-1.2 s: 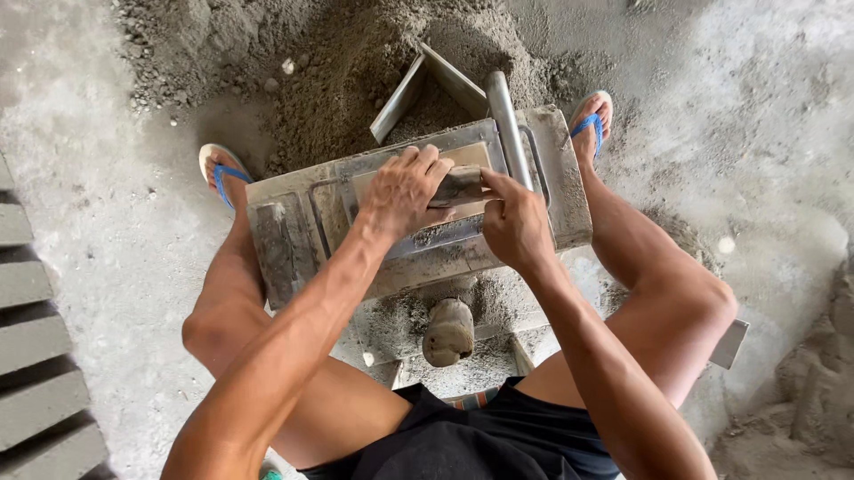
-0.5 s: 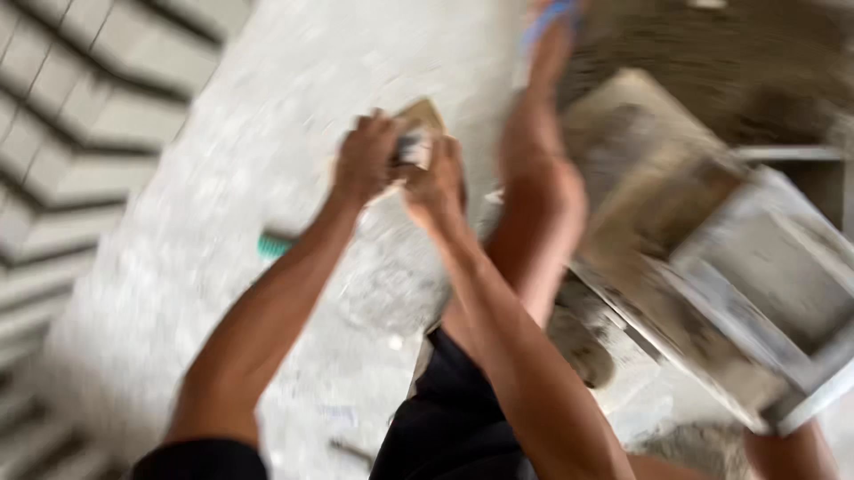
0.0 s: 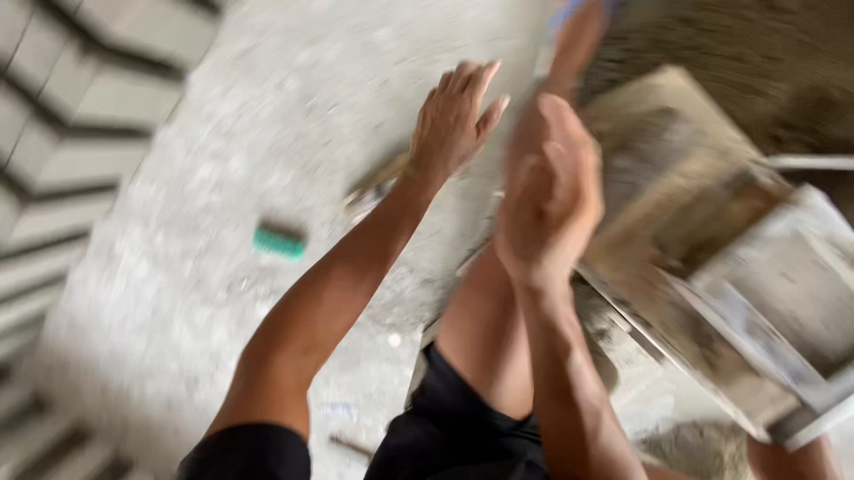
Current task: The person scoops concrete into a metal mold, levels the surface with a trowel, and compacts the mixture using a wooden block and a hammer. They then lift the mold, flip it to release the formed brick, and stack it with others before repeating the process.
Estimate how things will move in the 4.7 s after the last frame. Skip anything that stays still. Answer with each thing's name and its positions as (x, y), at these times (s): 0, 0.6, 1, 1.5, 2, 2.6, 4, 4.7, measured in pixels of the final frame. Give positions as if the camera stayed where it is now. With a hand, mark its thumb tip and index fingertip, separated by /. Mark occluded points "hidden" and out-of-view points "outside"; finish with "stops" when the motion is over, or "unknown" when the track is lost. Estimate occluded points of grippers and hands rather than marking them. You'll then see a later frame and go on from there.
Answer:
left hand: (503, 109)/(495, 72) (780, 316)/(845, 279) outside outside outside outside (752, 230)/(784, 193) (778, 241)/(812, 202)
right hand: (548, 172)/(552, 116) (816, 289)/outside outside outside (608, 456)/(588, 452) outside (736, 291)/(807, 282) outside

